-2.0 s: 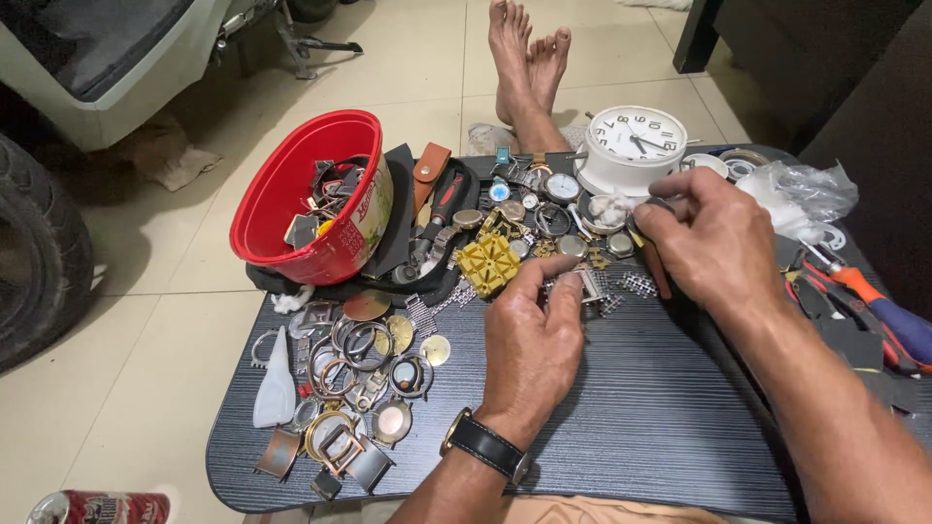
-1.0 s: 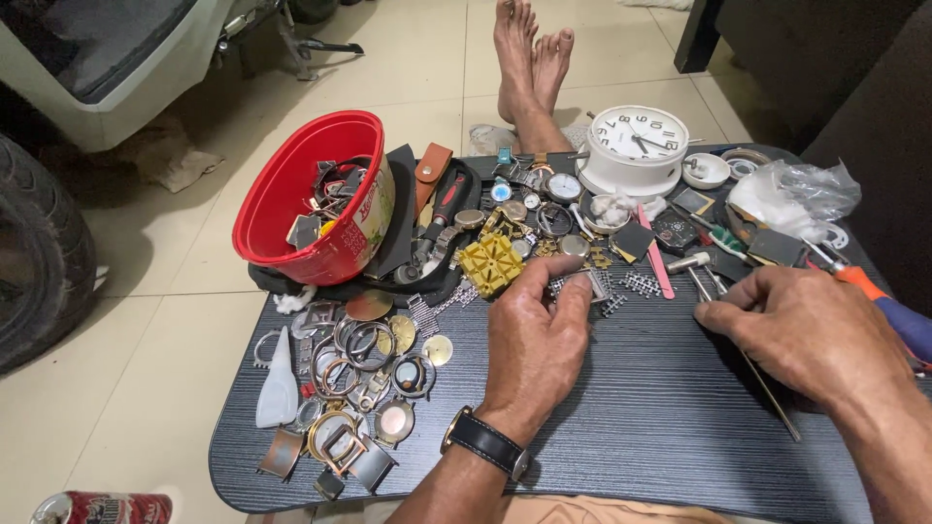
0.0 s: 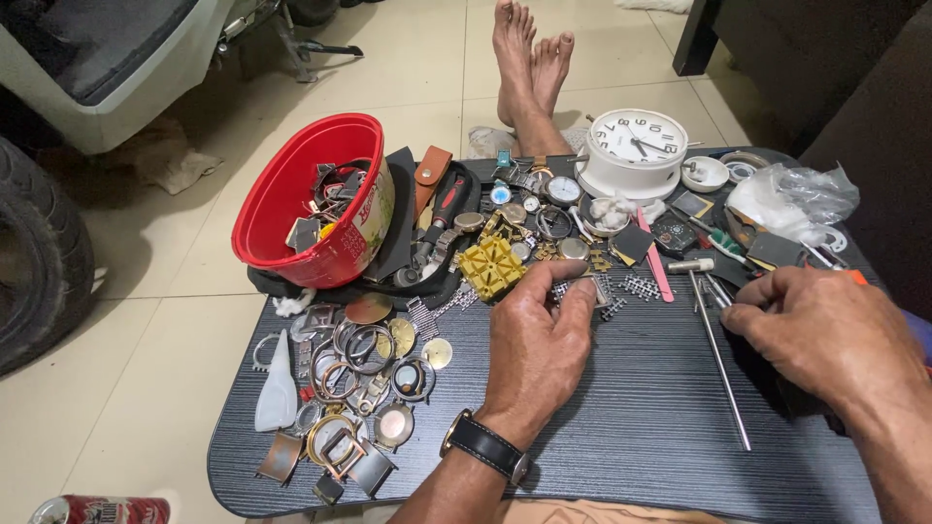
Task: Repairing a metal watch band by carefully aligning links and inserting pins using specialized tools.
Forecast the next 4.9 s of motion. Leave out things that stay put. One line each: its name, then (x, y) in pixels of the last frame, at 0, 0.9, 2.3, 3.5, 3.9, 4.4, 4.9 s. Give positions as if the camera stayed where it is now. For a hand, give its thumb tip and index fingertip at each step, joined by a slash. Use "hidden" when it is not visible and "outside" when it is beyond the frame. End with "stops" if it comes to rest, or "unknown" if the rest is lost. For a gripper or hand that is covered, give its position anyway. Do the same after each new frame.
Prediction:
silver metal watch band: (591, 291) (595, 294) (592, 330) (577, 329) (534, 334) (538, 347) (557, 334)
small steel pin tool: hidden hidden (636, 323) (591, 337) hidden hidden hidden
left hand: (589, 291)/(587, 272) (589, 293)/(589, 274) (575, 325)/(581, 296) (559, 316)/(573, 297) (569, 356)/(543, 312) (549, 371)/(540, 324) (571, 357)/(546, 318)
right hand: (740, 322)/(753, 325) (728, 332)/(753, 356) (646, 349)/(639, 319) (607, 350)/(604, 346) (622, 332)/(619, 328) (621, 310)/(621, 309) (600, 353)/(598, 345)

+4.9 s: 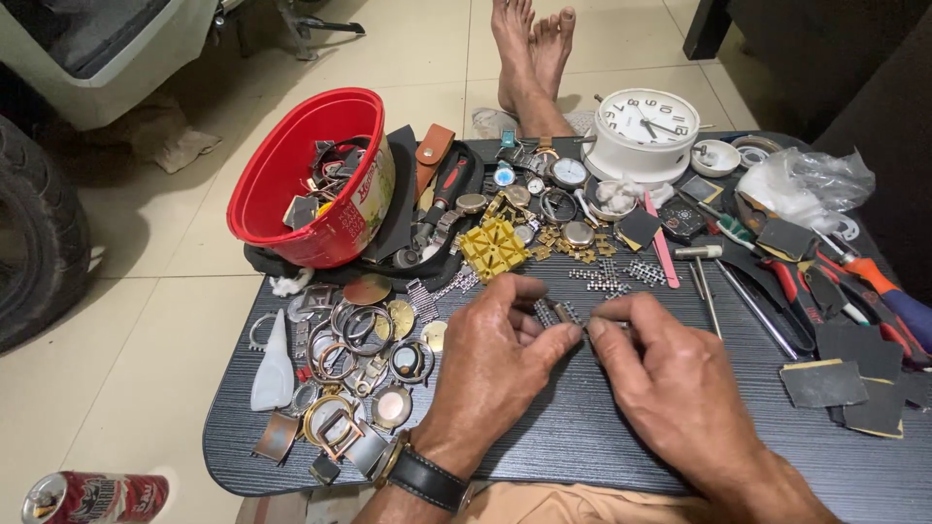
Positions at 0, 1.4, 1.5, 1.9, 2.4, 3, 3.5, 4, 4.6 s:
silver metal watch band: (556, 314) (565, 302) (567, 301) (569, 301) (573, 301) stops
left hand: (570, 337)/(545, 299) (566, 321)/(566, 271) stops
right hand: (599, 334)/(598, 326) (605, 315)/(610, 312) (604, 317)/(608, 311) (605, 329)/(607, 320) (606, 330)/(600, 317) (610, 334)/(609, 327) (611, 332)/(609, 335) (608, 327)/(605, 330) (608, 325)/(603, 319)

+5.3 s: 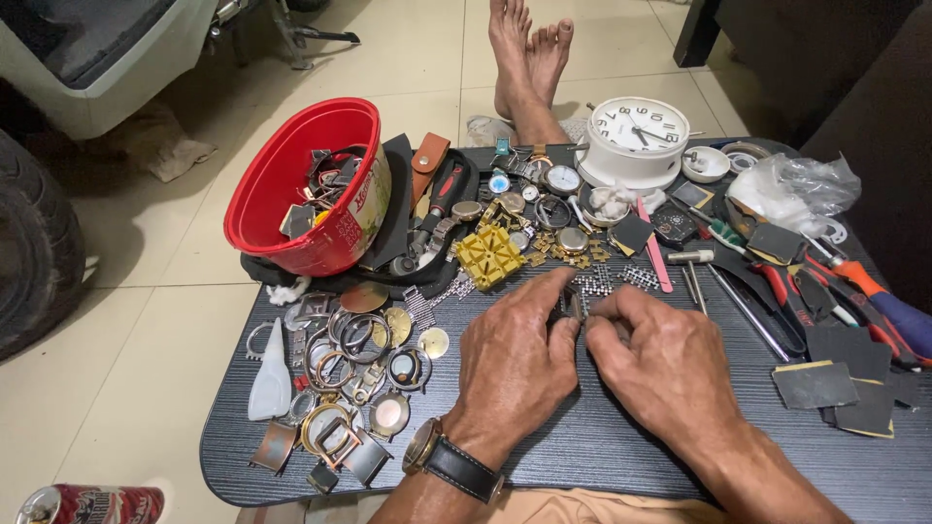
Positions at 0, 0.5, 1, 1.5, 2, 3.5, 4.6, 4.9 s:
right hand: (601, 327)/(601, 328) (599, 327)/(604, 332) (602, 337)/(601, 340) (600, 325)/(599, 333) (598, 332)/(603, 340) (604, 342)/(604, 351) (601, 338)/(601, 343) (602, 334)/(599, 342)

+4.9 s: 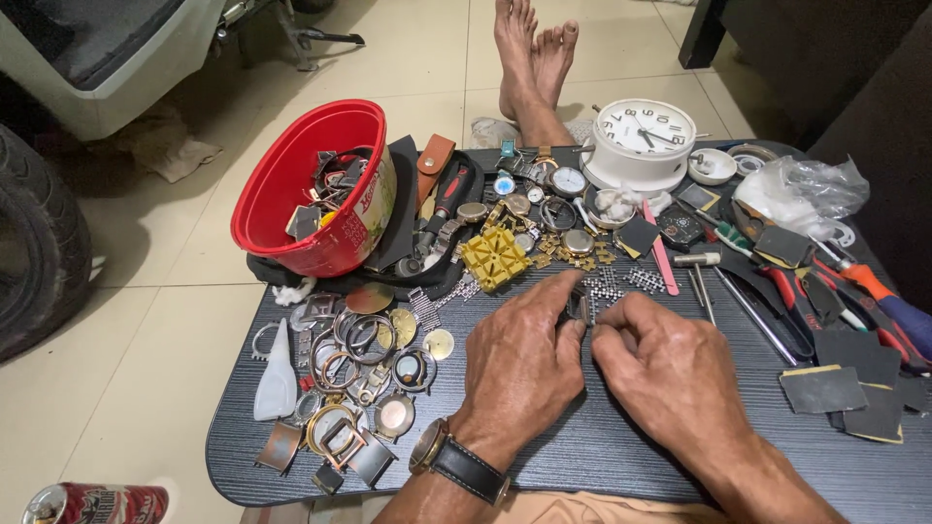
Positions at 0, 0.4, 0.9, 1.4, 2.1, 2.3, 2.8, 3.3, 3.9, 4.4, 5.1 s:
right hand: (608, 335)/(604, 343) (606, 336)/(603, 342) (602, 330)/(604, 336) (605, 331)/(602, 336) (605, 325)/(608, 328) (606, 338)/(608, 346) (604, 341)/(608, 348) (603, 319)/(604, 323) (600, 324)/(604, 329) (601, 317)/(604, 322) (604, 338)/(608, 341)

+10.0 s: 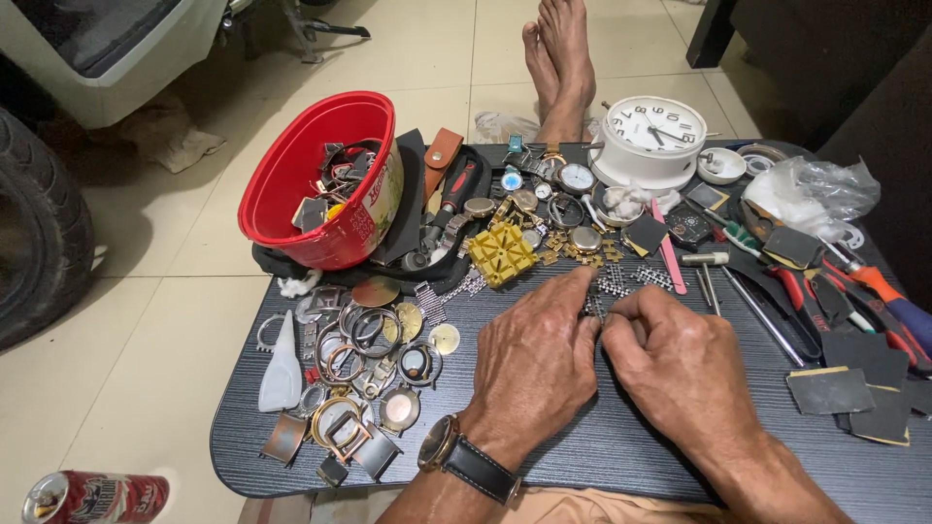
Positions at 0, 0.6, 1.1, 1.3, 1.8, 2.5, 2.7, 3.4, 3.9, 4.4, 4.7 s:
right hand: (617, 325)/(619, 327) (616, 318)/(614, 321) (611, 314)/(610, 314) (610, 312)/(609, 312) (613, 316)/(609, 321) (614, 312)/(612, 308) (614, 315)/(613, 320) (614, 311)/(613, 319) (616, 312)/(611, 316) (614, 329)/(610, 301) (621, 309)/(624, 308)

